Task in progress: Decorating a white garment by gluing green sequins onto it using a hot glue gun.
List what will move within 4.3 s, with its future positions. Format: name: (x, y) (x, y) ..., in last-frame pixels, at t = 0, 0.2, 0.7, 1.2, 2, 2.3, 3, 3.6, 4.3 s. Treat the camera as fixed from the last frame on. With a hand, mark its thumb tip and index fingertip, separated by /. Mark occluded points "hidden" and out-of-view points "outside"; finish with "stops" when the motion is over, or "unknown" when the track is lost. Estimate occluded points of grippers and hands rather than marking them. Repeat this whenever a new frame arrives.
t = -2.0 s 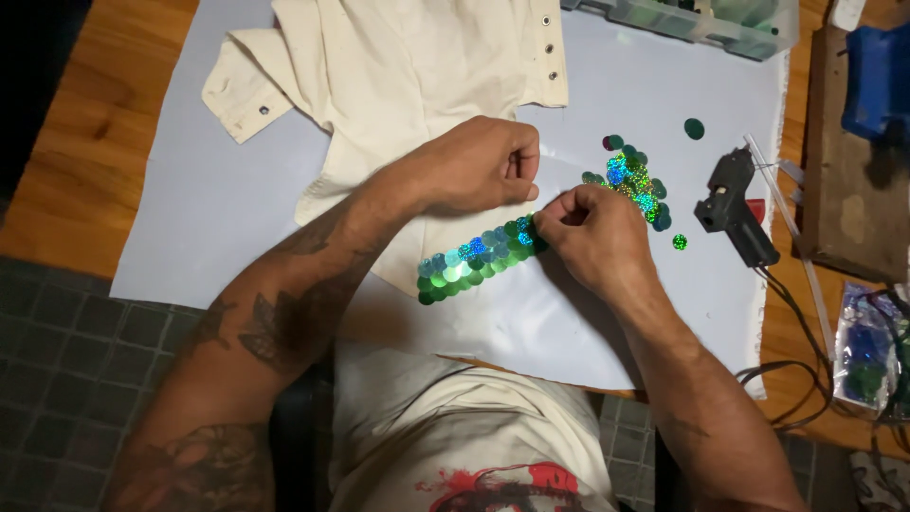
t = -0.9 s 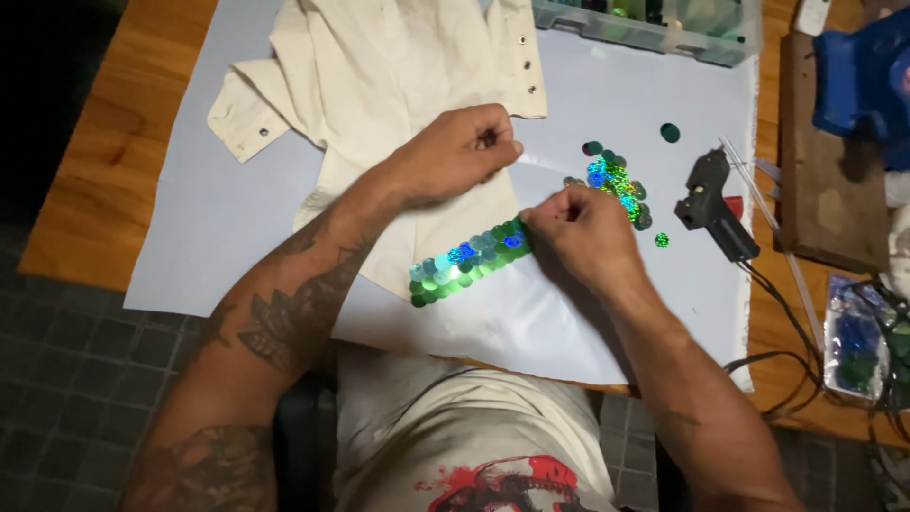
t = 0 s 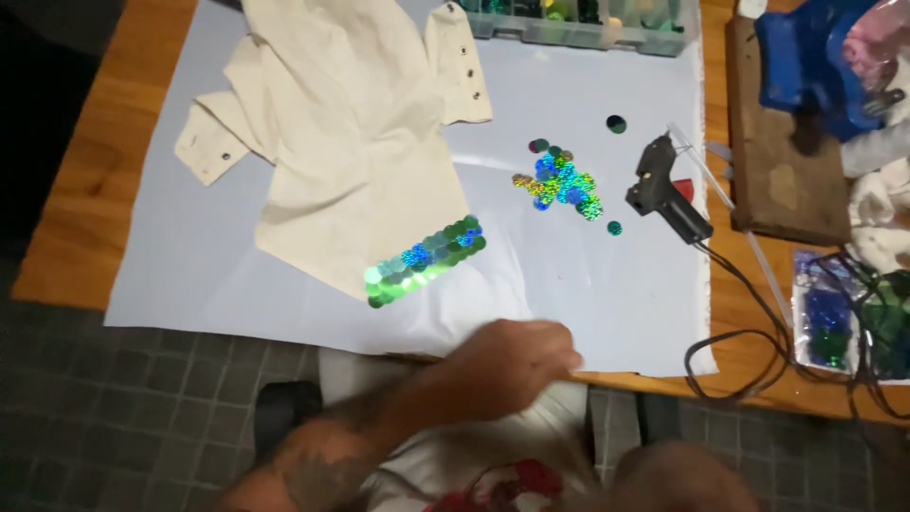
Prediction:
white garment with sequin trim: (363, 128) (363, 128) (363, 128) (363, 128) (363, 128) (363, 128) (348, 101) (351, 96) (348, 115)
left hand: (574, 363)/(553, 377) (631, 357)/(602, 360) (647, 337)/(640, 341) (613, 339)/(595, 331) (554, 326)/(574, 325) (547, 320)/(580, 305) (442, 145)/(452, 107) (430, 117)/(435, 80) (306, 196)/(282, 173)

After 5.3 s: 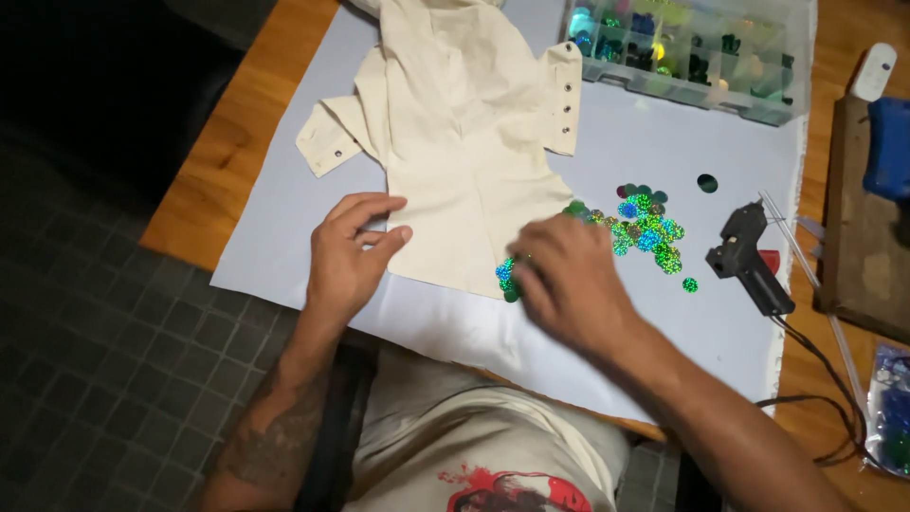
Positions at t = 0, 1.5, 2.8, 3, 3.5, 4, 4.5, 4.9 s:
white garment with sequin trim: (462, 135) (468, 136) (474, 139) (472, 137) (470, 128) (471, 117) (475, 119) (476, 130)
left hand: (406, 232)/(401, 200) (536, 327)/(521, 274) (518, 314)/(537, 253) (525, 272)/(546, 220) (547, 241)/(558, 192) (558, 193)/(552, 157) (531, 230)/(527, 164) (511, 249)/(525, 174)
right hand: (516, 270)/(514, 255) (567, 259)/(560, 222) (799, 273)/(799, 256) (726, 280)/(728, 259) (596, 273)/(593, 257) (560, 276)/(561, 250) (556, 295)/(553, 263) (537, 316)/(532, 277)

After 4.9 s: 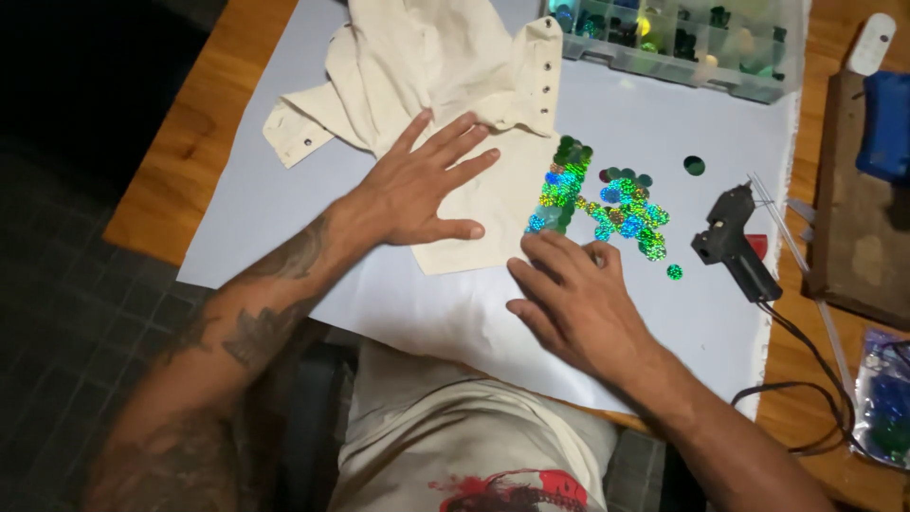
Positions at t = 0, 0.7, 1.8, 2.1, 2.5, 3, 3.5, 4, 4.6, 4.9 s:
black hot glue gun: (729, 240) (729, 240) (663, 269) (732, 306) (892, 358) (707, 341) (565, 279) (568, 279) (507, 309) (569, 301)
left hand: (483, 236)/(497, 156) (468, 266)/(510, 179) (454, 242)/(461, 217) (551, 289)/(558, 273) (744, 224)/(756, 239) (560, 184)/(548, 188) (446, 274)/(510, 225) (430, 278)/(520, 225) (410, 270)/(481, 241) (442, 255)/(483, 237)
right hand: (508, 305)/(504, 264) (528, 286)/(534, 243) (663, 310)/(662, 268) (693, 325)/(685, 313) (842, 352)/(828, 327) (691, 360)/(671, 392) (557, 290)/(557, 344) (554, 285)/(548, 343) (505, 328)/(510, 371) (564, 319)/(548, 344)

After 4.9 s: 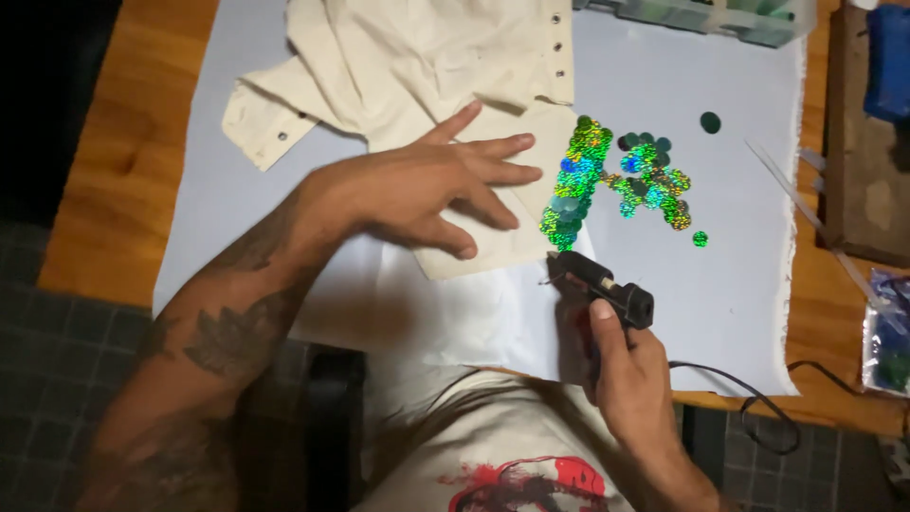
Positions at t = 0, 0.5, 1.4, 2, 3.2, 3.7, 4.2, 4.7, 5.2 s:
black hot glue gun: (604, 287) (607, 280) (584, 278) (595, 277) (561, 280) (566, 279) (574, 279) (717, 269) (777, 263)
left hand: (470, 258)/(512, 232) (464, 257)/(491, 226) (458, 272)/(494, 232) (458, 272)/(494, 230) (457, 271)/(495, 231) (457, 270)/(494, 228) (456, 272)/(492, 230) (458, 266)/(490, 224) (518, 183)/(495, 182)
right hand: (603, 307)/(582, 332) (605, 299)/(576, 332) (591, 297)/(572, 345) (601, 296)/(585, 344) (568, 299)/(559, 350) (575, 300)/(564, 350) (580, 297)/(572, 353) (714, 310)/(735, 260) (734, 274)/(767, 220)

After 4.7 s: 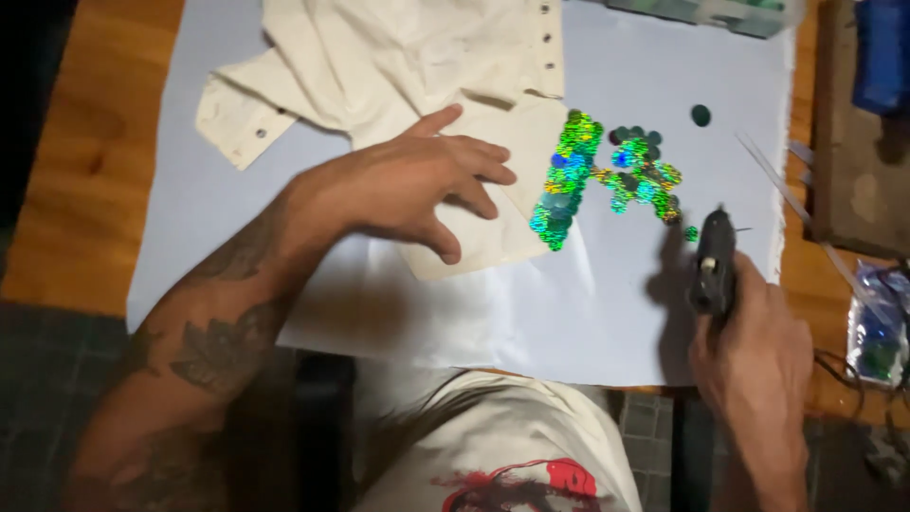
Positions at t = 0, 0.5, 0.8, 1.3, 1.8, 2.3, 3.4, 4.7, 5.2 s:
black hot glue gun: (714, 266) (753, 258) (767, 267) stops
teal-green round sequin: hidden hidden hidden (641, 191) (604, 246) (613, 252) (581, 231) (555, 255) (563, 268)
left hand: (450, 267)/(482, 222) (511, 181)/(487, 180) (509, 171)/(482, 180) (532, 187)/(510, 201) (596, 253)/(595, 237) (589, 292)/(603, 284) (561, 236)/(567, 240) (544, 249)/(527, 261) (550, 279)/(533, 289)
right hand: (709, 306)/(729, 255) (729, 270)/(762, 215) (612, 220)/(631, 167) (649, 196)/(647, 179) (611, 251)/(618, 222) (624, 253)/(639, 215) (589, 237)/(586, 236) (583, 258)/(580, 256) (606, 309)/(618, 325)

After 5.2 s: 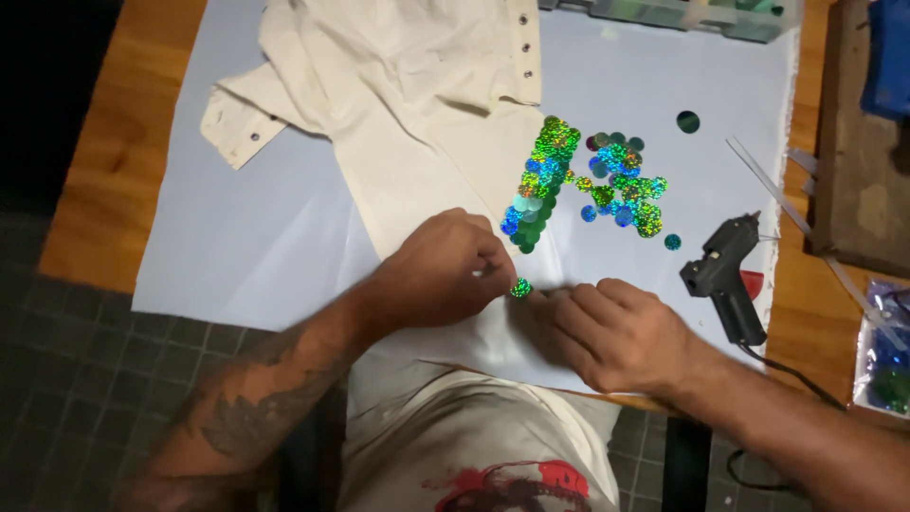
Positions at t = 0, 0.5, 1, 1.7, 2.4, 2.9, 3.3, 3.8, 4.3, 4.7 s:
left hand: (510, 281)/(494, 290) (507, 263)/(483, 275) (502, 252)/(508, 250) (479, 274)/(506, 257) (475, 280)/(506, 257) (474, 278)/(506, 261) (451, 251)/(444, 224) (445, 282)/(447, 287) (481, 295)/(475, 316) (527, 305)/(524, 307)
right hand: (538, 308)/(555, 325) (527, 282)/(539, 299) (536, 272)/(541, 285) (530, 267)/(522, 260) (541, 284)/(518, 265) (539, 283)/(515, 264) (543, 283)/(518, 262) (532, 291)/(517, 276) (528, 302)/(518, 286) (549, 290)/(549, 294)

